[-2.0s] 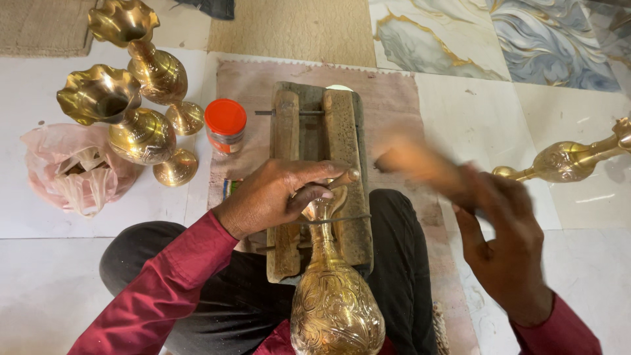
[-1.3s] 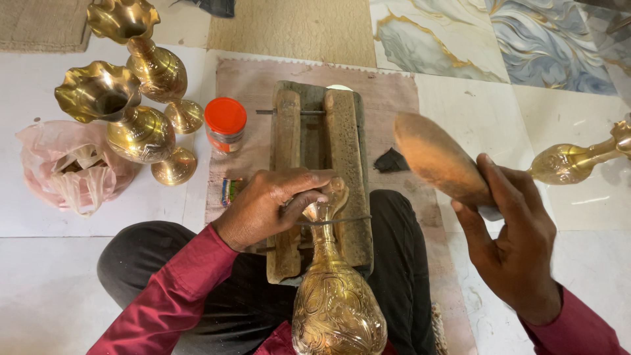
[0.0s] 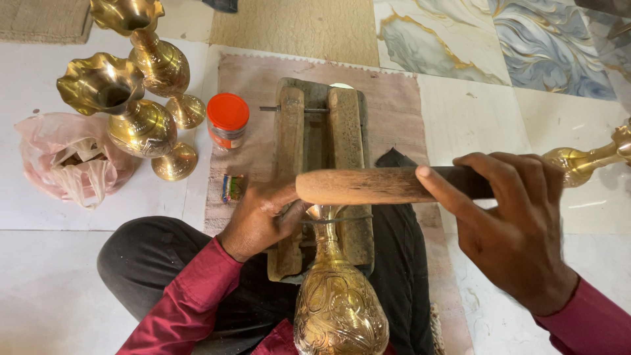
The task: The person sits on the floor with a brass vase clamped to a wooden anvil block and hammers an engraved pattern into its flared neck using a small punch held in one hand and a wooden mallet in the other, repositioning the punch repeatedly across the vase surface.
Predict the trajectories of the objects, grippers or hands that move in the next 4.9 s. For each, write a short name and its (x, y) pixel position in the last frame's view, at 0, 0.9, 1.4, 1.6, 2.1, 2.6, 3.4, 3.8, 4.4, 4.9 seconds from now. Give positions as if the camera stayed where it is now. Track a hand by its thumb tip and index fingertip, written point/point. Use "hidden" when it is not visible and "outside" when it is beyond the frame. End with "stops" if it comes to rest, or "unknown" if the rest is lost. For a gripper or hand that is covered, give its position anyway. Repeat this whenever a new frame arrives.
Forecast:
wooden mallet stick: (409, 184) (396, 172) (391, 170) (385, 161) (373, 168) (352, 179) (371, 175) (333, 191) (320, 196) (304, 204)
left hand: (306, 204)/(318, 184) (304, 202)/(313, 185) (299, 203)/(310, 190) (301, 201)/(302, 188) (296, 206)/(297, 194) (288, 213)/(287, 199) (283, 216)/(285, 206) (284, 218)/(282, 205) (280, 226)/(280, 218) (278, 227)/(278, 219)
right hand: (458, 192)/(426, 176) (443, 192)/(418, 155) (433, 180)/(404, 149) (433, 192)/(413, 143) (423, 189)/(401, 151) (401, 189)/(373, 160) (393, 186)/(347, 176) (392, 189)/(340, 172) (389, 192)/(337, 179) (357, 197)/(312, 189)

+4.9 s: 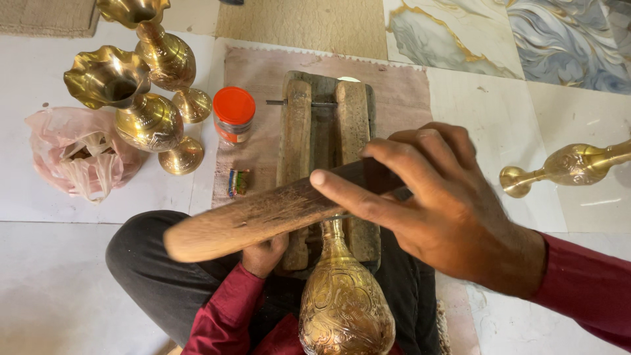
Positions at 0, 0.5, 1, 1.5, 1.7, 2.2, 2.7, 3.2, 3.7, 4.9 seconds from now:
wooden mallet stick: (311, 200) (355, 173) (308, 182) (322, 184) (386, 155) (422, 211) (436, 211) (452, 208) (465, 195) (456, 191)
small metal engraving punch: hidden hidden hidden hidden (227, 188) (251, 184) (381, 172) (382, 175) (379, 171) (379, 167)
left hand: (284, 222)/(284, 214) (287, 209)/(283, 203) (288, 208)/(278, 201) (279, 207)/(268, 197) (252, 194)/(221, 181) (275, 194)/(253, 169) (368, 187)/(395, 162) (366, 188)/(394, 165) (364, 182)/(391, 160) (362, 182)/(387, 162)
right hand: (365, 193)/(319, 186) (358, 192)/(317, 174) (385, 179)/(325, 164) (382, 188)/(332, 167) (435, 198)/(439, 151) (411, 235)/(407, 219) (424, 244)/(434, 219) (444, 233)/(460, 198) (450, 228)/(466, 193) (452, 221)/(467, 182)

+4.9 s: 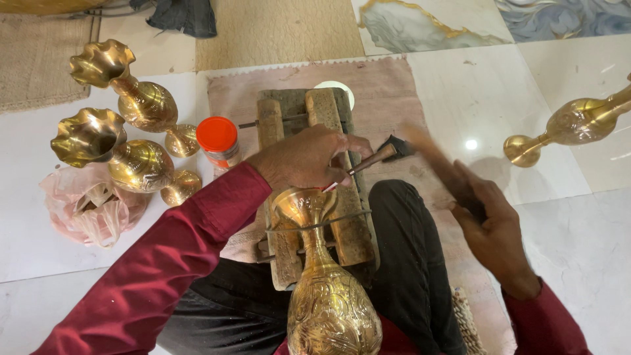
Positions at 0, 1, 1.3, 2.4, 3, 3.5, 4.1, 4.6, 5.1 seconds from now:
wooden mallet stick: (449, 175) (456, 156) (467, 145) (460, 143) (455, 130) (427, 140) (446, 101) (438, 95) (421, 99)
small metal engraving punch: (362, 166) (358, 163) (354, 161) (346, 157) (341, 157) (333, 156) (327, 157) (320, 158) (314, 156)
left hand: (348, 183)/(370, 160) (347, 183)/(366, 152) (346, 184)/(363, 153) (338, 178)/(353, 145) (331, 180)/(347, 142) (327, 182)/(342, 140) (322, 181)/(335, 139) (318, 179)/(328, 140) (313, 177)/(318, 139)
right hand: (450, 205)/(458, 163) (451, 199)/(460, 153) (456, 193)/(459, 153) (459, 178)/(466, 131) (457, 175)/(459, 126) (460, 166)/(452, 123) (449, 160)/(450, 107) (447, 154)/(434, 103) (444, 150)/(416, 105)

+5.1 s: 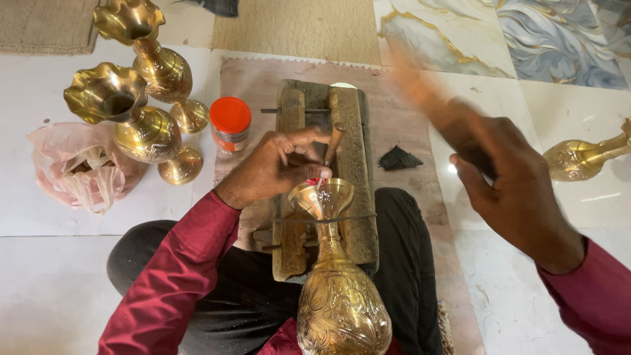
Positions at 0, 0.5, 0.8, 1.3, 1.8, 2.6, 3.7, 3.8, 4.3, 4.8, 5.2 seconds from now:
wooden mallet stick: (449, 113) (426, 125) (426, 123) (420, 116) (401, 95) (392, 116) (347, 99) (386, 115) (380, 118) (385, 125) (416, 164)
small metal engraving punch: (330, 153) (324, 155) (321, 155) (313, 157) (304, 164) (295, 163) (287, 167) (284, 170) (281, 175) (280, 176) (206, 209)
left hand: (325, 173)/(337, 137) (317, 173)/(327, 138) (313, 174)/(324, 138) (310, 177)/(316, 141) (305, 180)/(308, 155) (303, 182)/(301, 171) (295, 184)/(289, 160) (296, 185)/(290, 168) (292, 187)/(290, 177) (290, 188)/(286, 177) (233, 208)/(206, 201)
right hand: (460, 166)/(445, 118) (456, 150)/(444, 107) (454, 146)/(432, 102) (447, 139)/(412, 93) (433, 137)/(428, 72) (427, 138)/(392, 89) (411, 138)/(366, 92) (417, 135)/(366, 97) (415, 136)/(360, 101) (409, 143)/(358, 116) (416, 209)/(413, 181)

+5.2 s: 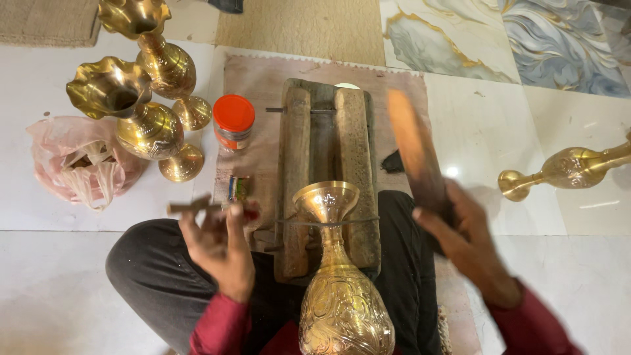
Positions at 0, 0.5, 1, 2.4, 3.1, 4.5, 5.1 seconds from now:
wooden mallet stick: (421, 168) (385, 247) (360, 240) (408, 145) (422, 141) (467, 188) (435, 207)
small metal engraving punch: (207, 208) (242, 272) (223, 236) (312, 167) (321, 165) (354, 175) (363, 183)
left hand: (235, 208)/(207, 199) (264, 269)/(242, 258) (253, 240)/(227, 223) (322, 181)/(312, 154) (322, 183)/(319, 150) (340, 190)/(363, 158) (340, 195)/(370, 171)
right hand: (419, 214)/(417, 185) (384, 300)/(369, 266) (371, 301)/(340, 290) (450, 188)/(447, 139) (466, 178)/(462, 134) (470, 226)/(501, 191) (453, 244)/(464, 207)

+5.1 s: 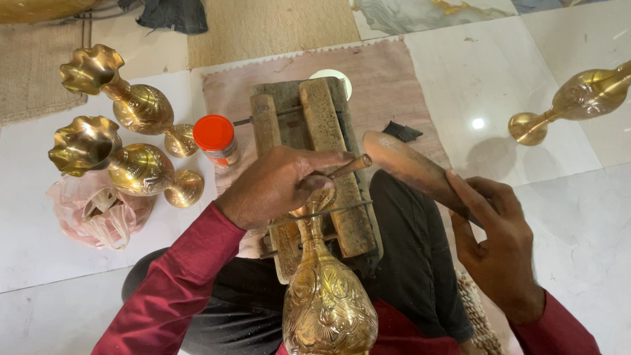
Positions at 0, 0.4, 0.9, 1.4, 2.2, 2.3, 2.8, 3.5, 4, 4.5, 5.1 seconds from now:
wooden mallet stick: (426, 177) (448, 163) (409, 146) (411, 145) (380, 132) (380, 129) (324, 128) (384, 107) (463, 127) (447, 138) (380, 122)
small metal engraving punch: (345, 171) (347, 172) (314, 173) (294, 181) (275, 170) (273, 170) (278, 170) (303, 158) (330, 163) (337, 168) (310, 167)
left hand: (326, 188)/(349, 157) (321, 184)/(356, 153) (321, 182)/(328, 148) (312, 185)/(306, 158) (296, 182)/(278, 168) (296, 182)/(274, 168) (298, 178)/(284, 168) (306, 178)/(297, 141) (317, 184)/(335, 147) (324, 184)/(341, 153) (312, 187)/(310, 153)
right hand: (453, 210)/(453, 171) (446, 204)/(454, 166) (458, 166)/(439, 132) (448, 156)/(409, 133) (429, 150)/(398, 118) (424, 144)/(387, 114) (398, 142)/(336, 113) (435, 143)/(408, 98) (455, 175)/(448, 145) (449, 178)/(462, 133) (430, 140)/(411, 102)

